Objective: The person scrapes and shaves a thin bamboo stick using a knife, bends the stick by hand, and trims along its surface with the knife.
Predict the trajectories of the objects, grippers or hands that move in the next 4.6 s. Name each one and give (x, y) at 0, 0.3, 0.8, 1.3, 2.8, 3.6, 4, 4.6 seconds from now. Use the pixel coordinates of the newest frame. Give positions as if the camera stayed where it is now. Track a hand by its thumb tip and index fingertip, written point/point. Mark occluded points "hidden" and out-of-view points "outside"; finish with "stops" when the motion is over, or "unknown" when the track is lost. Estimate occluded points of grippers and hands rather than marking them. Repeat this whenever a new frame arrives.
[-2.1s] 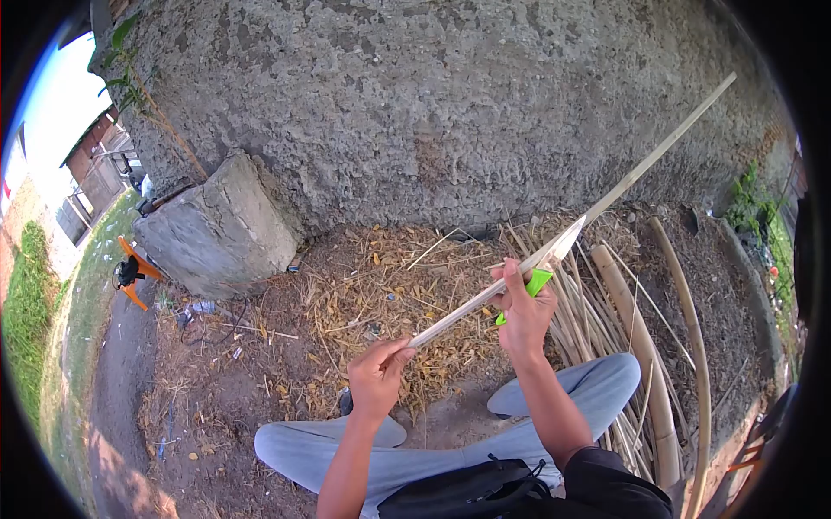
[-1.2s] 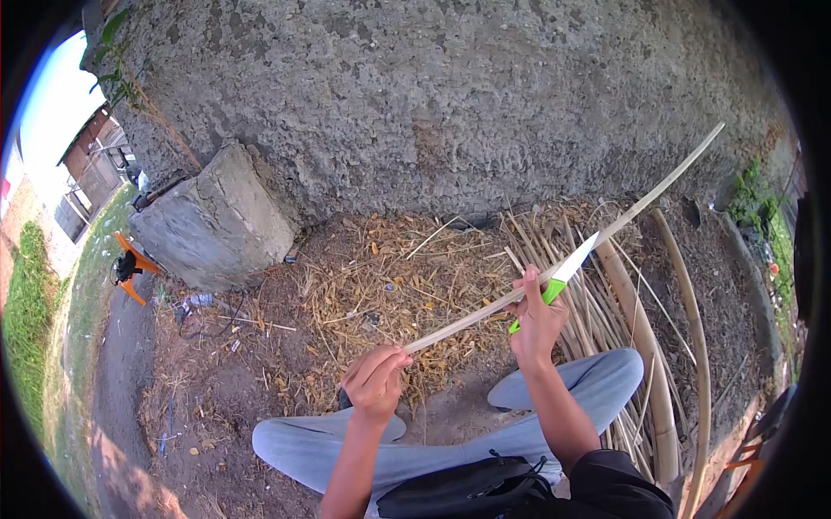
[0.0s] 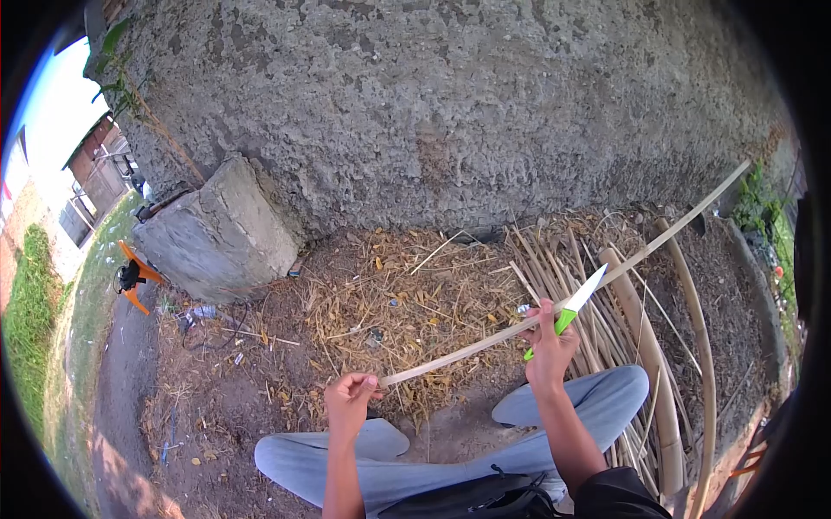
thin bamboo stick: (566, 302) (568, 309) (565, 305) (564, 295) (441, 246) (436, 253) stops
knife with green handle: (570, 309) (565, 319) (566, 312) (542, 318) (448, 393) (428, 412) (427, 406) (428, 392)
left hand: (375, 377)/(375, 375) (373, 382)/(383, 389) (376, 392)/(382, 399) (380, 404)/(366, 401) (407, 412)/(418, 416) (407, 420)/(413, 435) (407, 417)/(413, 429) (407, 416)/(414, 419)
right hand: (547, 305)/(539, 301) (547, 314)/(537, 314) (548, 309)/(537, 309) (518, 319)/(512, 320) (447, 398)/(447, 377) (428, 423)/(428, 406) (426, 414)/(426, 398) (428, 398)/(430, 382)

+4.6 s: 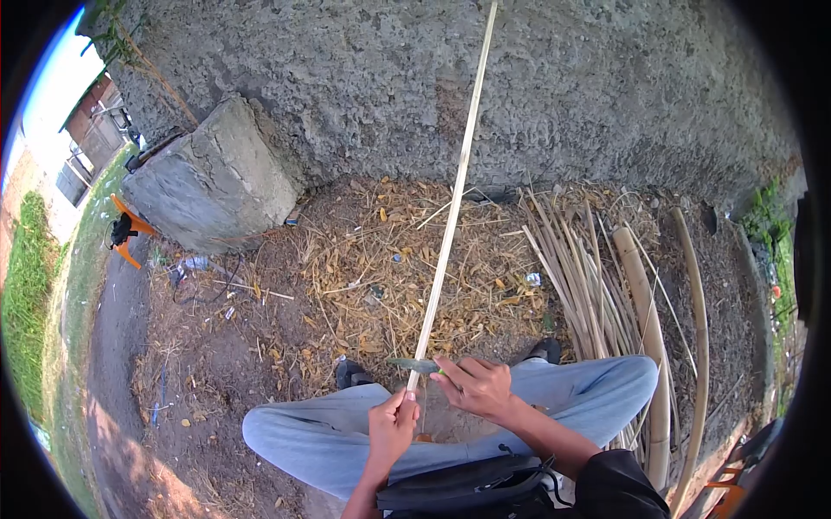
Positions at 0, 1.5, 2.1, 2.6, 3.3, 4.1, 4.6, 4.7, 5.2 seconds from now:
thin bamboo stick: (456, 205) (449, 205) (478, 248) (457, 225) (472, 235) (475, 236) (469, 251) (465, 252) (492, 255)
knife with green handle: (439, 370) (460, 256) (525, 209) (490, 283) (475, 307) (470, 319) (478, 297) (473, 297) (573, 238)
left hand: (413, 395)/(419, 397) (389, 415)/(393, 411) (377, 457)/(377, 466) (369, 452)/(375, 470) (378, 458)/(379, 477) (376, 467)/(378, 474) (376, 470)/(378, 473) stops
right hand: (438, 376)/(441, 359) (458, 264)/(462, 249) (522, 214)/(528, 201) (496, 283)/(494, 269) (471, 316)/(478, 296) (467, 327)/(473, 306) (474, 306)/(480, 287) (475, 302)/(480, 283) (580, 240)/(563, 233)

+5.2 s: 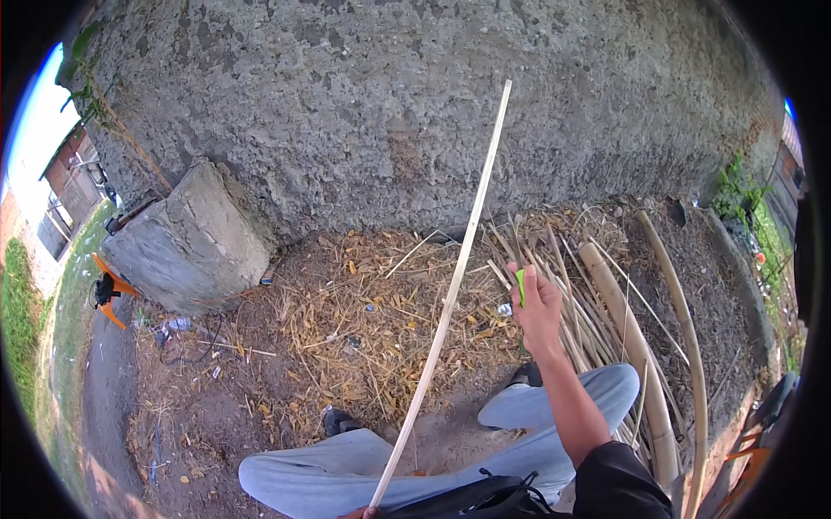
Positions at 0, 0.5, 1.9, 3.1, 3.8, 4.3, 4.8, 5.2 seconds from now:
thin bamboo stick: (452, 296) hidden (430, 362) (441, 383) (434, 400) (435, 423) (436, 437) (419, 393)
knife with green handle: (519, 270) hidden (417, 431) (459, 376) (465, 365) (491, 339) (538, 308) (445, 405)

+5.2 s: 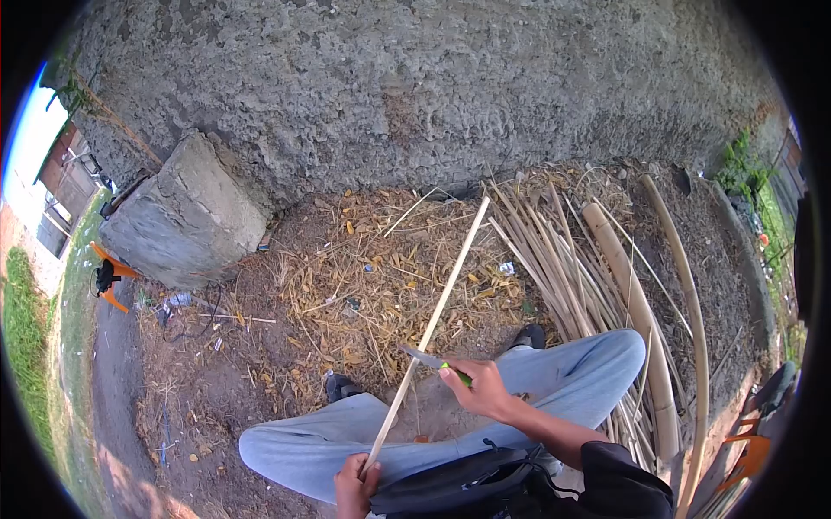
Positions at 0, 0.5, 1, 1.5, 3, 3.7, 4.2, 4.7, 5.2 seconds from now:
thin bamboo stick: (418, 356) (420, 335) (424, 332) (439, 350) (412, 316) (424, 319) (448, 334) (442, 351) (417, 372)
knife with green handle: (444, 367) (415, 405) (427, 381) (476, 313) (416, 392) (421, 396) (461, 339) (486, 294) (539, 272)
left hand: (375, 461)/(372, 454) (386, 435)/(388, 425) (389, 440)/(393, 430) (385, 460)/(385, 447) (386, 432)/(394, 421) (398, 430)/(406, 421) (403, 442)/(408, 434) (375, 463)/(382, 465) (350, 480)/(358, 485)
right hand: (448, 367)/(448, 358) (418, 414)/(414, 396) (429, 389)/(430, 372) (472, 321)/(476, 310) (419, 403)/(417, 385) (424, 402)/(422, 384) (459, 346)/(464, 333) (488, 299)/(491, 290) (537, 267)/(526, 277)

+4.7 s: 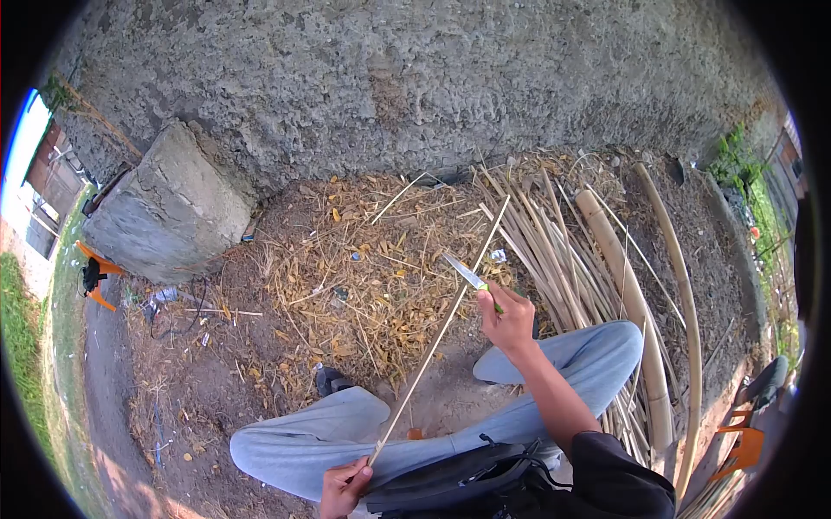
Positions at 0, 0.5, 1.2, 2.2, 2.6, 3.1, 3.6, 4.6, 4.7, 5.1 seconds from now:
thin bamboo stick: (435, 346) (409, 368) (405, 311) (413, 311) (425, 316) (428, 329) (424, 338) (418, 382) stops
knife with green handle: (482, 287) (536, 262) (408, 385) (413, 386) (430, 364) (437, 353) (441, 349) (483, 283) (486, 278) (517, 270)
left hand: (369, 466)/(376, 466) (345, 482)/(353, 486) (382, 422)/(387, 411) (388, 427)/(399, 419) (390, 437)/(399, 427) (388, 448)/(395, 437) (379, 455)/(387, 452) (357, 499)/(359, 492) (354, 502)/(356, 495) (340, 513)/(347, 516)
right hand: (483, 292)/(487, 282) (534, 257)/(523, 267) (410, 394)/(406, 377) (414, 394)/(413, 376) (427, 372)/(431, 355) (434, 360)/(440, 343) (435, 357)/(438, 341) (485, 286)/(488, 279) (486, 282)/(490, 275) (508, 267)/(511, 267)

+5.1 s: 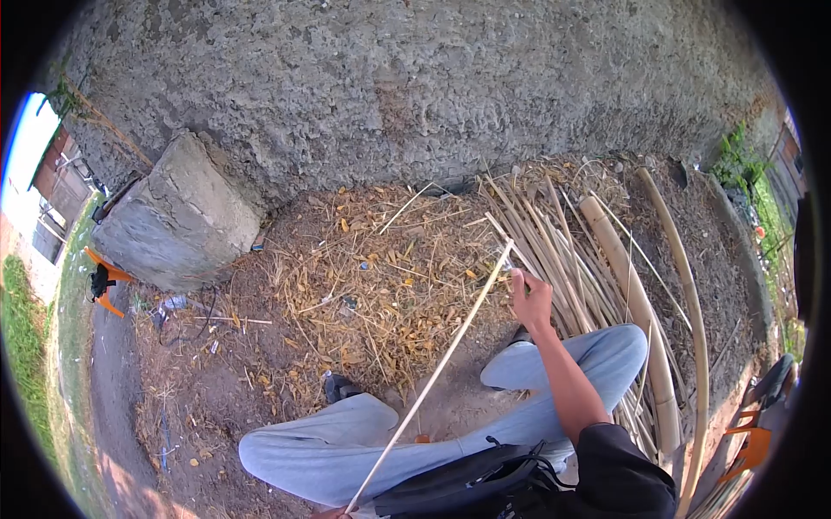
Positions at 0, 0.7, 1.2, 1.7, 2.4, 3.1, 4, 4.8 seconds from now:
thin bamboo stick: (425, 393) (415, 347) (420, 344) (418, 333) (436, 343) (447, 348) (435, 371) (429, 382)
knife with green handle: (522, 276) (433, 368) (429, 385) (417, 409) (454, 344) (479, 302) (486, 280) (483, 279)
left hand: (347, 515)/(354, 518) (380, 458)/(383, 479) (386, 451)/(405, 457) (392, 436)/(407, 449) (396, 447)/(410, 460) (392, 459)/(400, 473) (373, 479)/(383, 487) (361, 494)/(363, 510)
right hand: (513, 273)/(516, 273) (435, 375)/(432, 362) (431, 392)/(429, 376) (420, 418)/(418, 398) (453, 351)/(458, 339) (477, 309)/(480, 299) (485, 285)/(490, 277) (483, 281)/(489, 278)

